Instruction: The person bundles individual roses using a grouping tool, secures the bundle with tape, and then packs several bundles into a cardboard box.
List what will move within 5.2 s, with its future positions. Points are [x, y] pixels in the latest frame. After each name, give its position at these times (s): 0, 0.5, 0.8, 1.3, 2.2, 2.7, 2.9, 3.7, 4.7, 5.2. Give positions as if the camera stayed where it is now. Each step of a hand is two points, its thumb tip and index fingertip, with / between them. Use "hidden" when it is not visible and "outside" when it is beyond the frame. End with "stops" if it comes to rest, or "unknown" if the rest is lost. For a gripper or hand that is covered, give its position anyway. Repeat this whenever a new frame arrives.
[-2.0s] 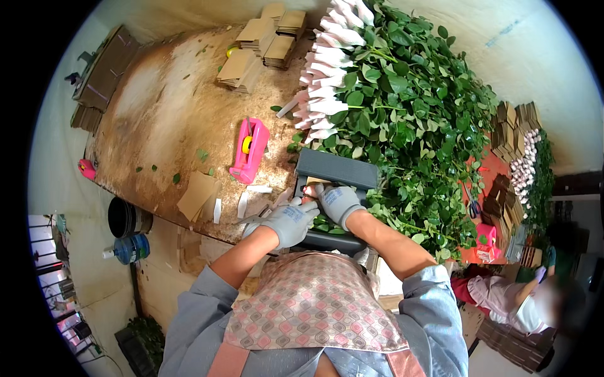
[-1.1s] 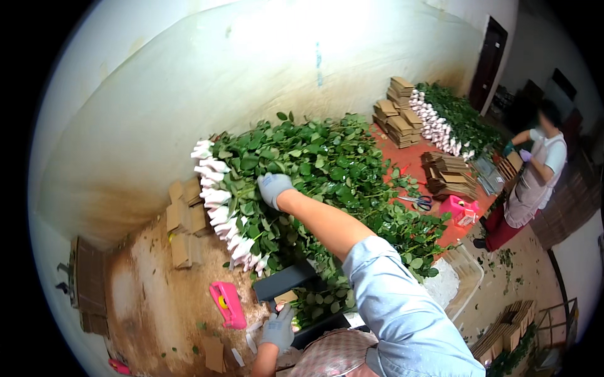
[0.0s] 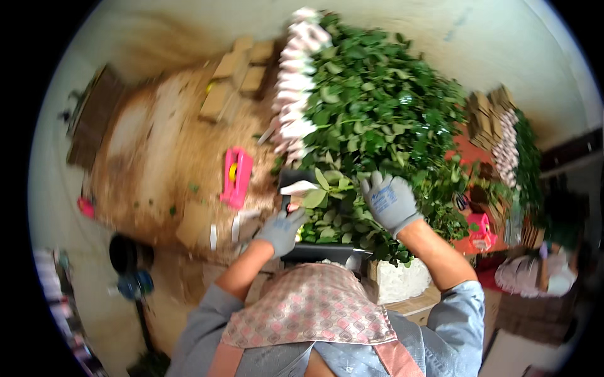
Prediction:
long-stemmed pink rose: [347, 193] [330, 202] [320, 205] [314, 207] [310, 201] [305, 201] [305, 203] [326, 206] [326, 206] hidden
dark grey wrapping sheet: hidden hidden hidden hidden hidden hidden hidden hidden [296, 251] [311, 206]
left hand: [294, 236]/[305, 218] [292, 237]/[303, 220] [291, 237]/[302, 222] [283, 212]/[291, 201] [249, 216]/[250, 211] [293, 238]/[303, 222] [293, 239]/[303, 223] [293, 223]/[299, 207] [268, 264]/[262, 238] [303, 238]/[311, 220]
right hand: [367, 189]/[375, 186] [352, 209]/[353, 205] [310, 206]/[310, 201] [305, 208]/[302, 198] [313, 206]/[308, 194] [309, 206]/[304, 197] [308, 209]/[304, 200] [351, 213]/[351, 205] [324, 256]/[321, 241] [323, 193]/[320, 181]

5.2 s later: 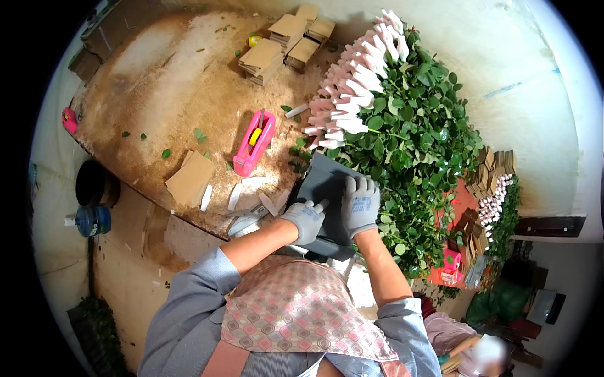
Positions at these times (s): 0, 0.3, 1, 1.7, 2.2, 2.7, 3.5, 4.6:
dark grey wrapping sheet: [330, 200] [334, 203] [319, 211] stops
brown cardboard piece: [189, 178] [189, 178] [189, 178] [189, 178] [189, 178] [189, 178] [189, 178] [257, 181]
bunch of white paper bud sleeves: [255, 194] [255, 194] [257, 191] [250, 181] [214, 193] [211, 201] [203, 239] hidden
left hand: [311, 228]/[321, 212] [308, 232]/[311, 224] [276, 197]/[272, 195] [259, 190]/[260, 180] [230, 203]/[224, 190] [216, 207]/[209, 200] [204, 243]/[199, 225] [261, 191]/[257, 172]
right hand: [347, 192]/[350, 180] [324, 211]/[321, 192] stops

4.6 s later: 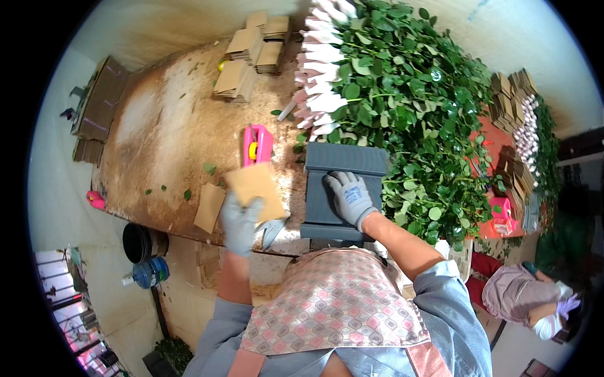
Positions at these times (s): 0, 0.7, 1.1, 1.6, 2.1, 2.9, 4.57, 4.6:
brown cardboard piece: [256, 192] [331, 195] stops
left hand: [263, 200]/[255, 183] [322, 200]/[323, 191] [324, 239]/[327, 224] [322, 236]/[331, 221] stops
right hand: [338, 193]/[329, 179] [334, 190]/[342, 194] [338, 190]/[348, 191] [337, 189]/[337, 178] [349, 128]/[351, 112] [359, 134]/[362, 125] [466, 151]/[465, 149] [468, 150]/[468, 148]

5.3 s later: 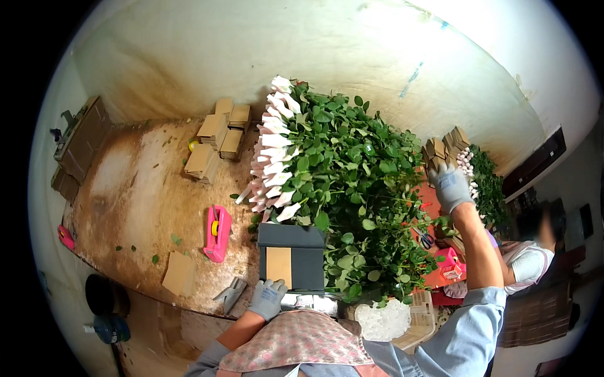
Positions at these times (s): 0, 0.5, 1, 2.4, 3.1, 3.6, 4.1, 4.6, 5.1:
long-stemmed pink rose: [377, 184] [413, 153] [465, 109] [332, 136] [340, 136] [357, 132] [324, 272] [305, 264] [322, 271]
right hand: [440, 181]/[436, 178] [515, 131]/[511, 126] [573, 163]/[571, 151] [349, 215]/[350, 212] [358, 143]/[358, 138] [378, 149]/[375, 136] [350, 279]/[345, 275] [322, 270]/[323, 267] [352, 282]/[351, 275]

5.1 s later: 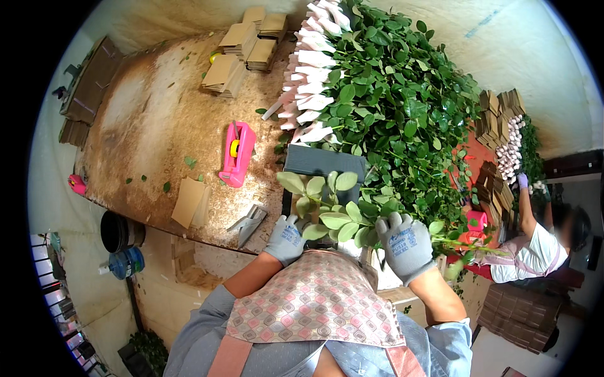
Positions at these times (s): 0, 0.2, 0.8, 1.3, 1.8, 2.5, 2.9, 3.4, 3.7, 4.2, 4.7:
long-stemmed pink rose: [357, 215] [360, 208] [351, 202] [341, 215] [339, 217] [337, 217] [350, 219] [344, 217] stops
long-stemmed pink rose: hidden hidden hidden hidden hidden hidden hidden [393, 49] [388, 56] [414, 46] [449, 86]
left hand: [305, 237]/[308, 229] [304, 238]/[309, 228] [305, 235]/[309, 226] [299, 235]/[308, 226] [288, 220]/[284, 217] [262, 242]/[262, 228] [301, 235]/[304, 229] [294, 235]/[302, 224] [291, 237]/[302, 222] [289, 232]/[297, 221] [295, 233]/[300, 227]
right hand: [387, 235]/[387, 227] [391, 223]/[391, 217] [305, 220]/[303, 211] [315, 217]/[313, 211] [315, 222]/[311, 216] [314, 222]/[310, 220] [312, 219]/[308, 215] [405, 46]/[403, 43] [389, 54]/[390, 52] [424, 53]/[423, 45] [465, 102]/[464, 88]

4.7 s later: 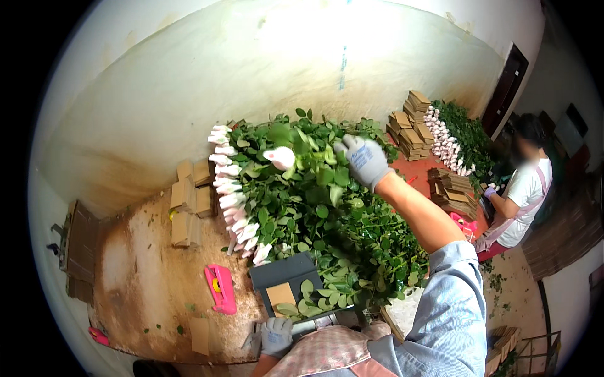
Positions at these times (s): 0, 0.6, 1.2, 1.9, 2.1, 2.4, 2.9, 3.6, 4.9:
long-stemmed pink rose: [326, 158] [285, 191] [321, 278] [306, 289] [309, 284] [315, 295] [314, 300] stops
left hand: [290, 330]/[291, 323] [289, 329]/[291, 320] [294, 331]/[294, 318] [298, 330]/[297, 320] [298, 328]/[297, 317] [299, 330]/[298, 318] [271, 317]/[272, 312] [293, 334]/[294, 322] [288, 331]/[287, 320]
right hand: [348, 157]/[340, 148] [302, 187]/[295, 178] [348, 278]/[346, 275] [317, 287]/[310, 281] [293, 290]/[293, 283] [297, 308]/[290, 299] [298, 307]/[288, 299] [294, 312]/[286, 307] [301, 140]/[298, 130]

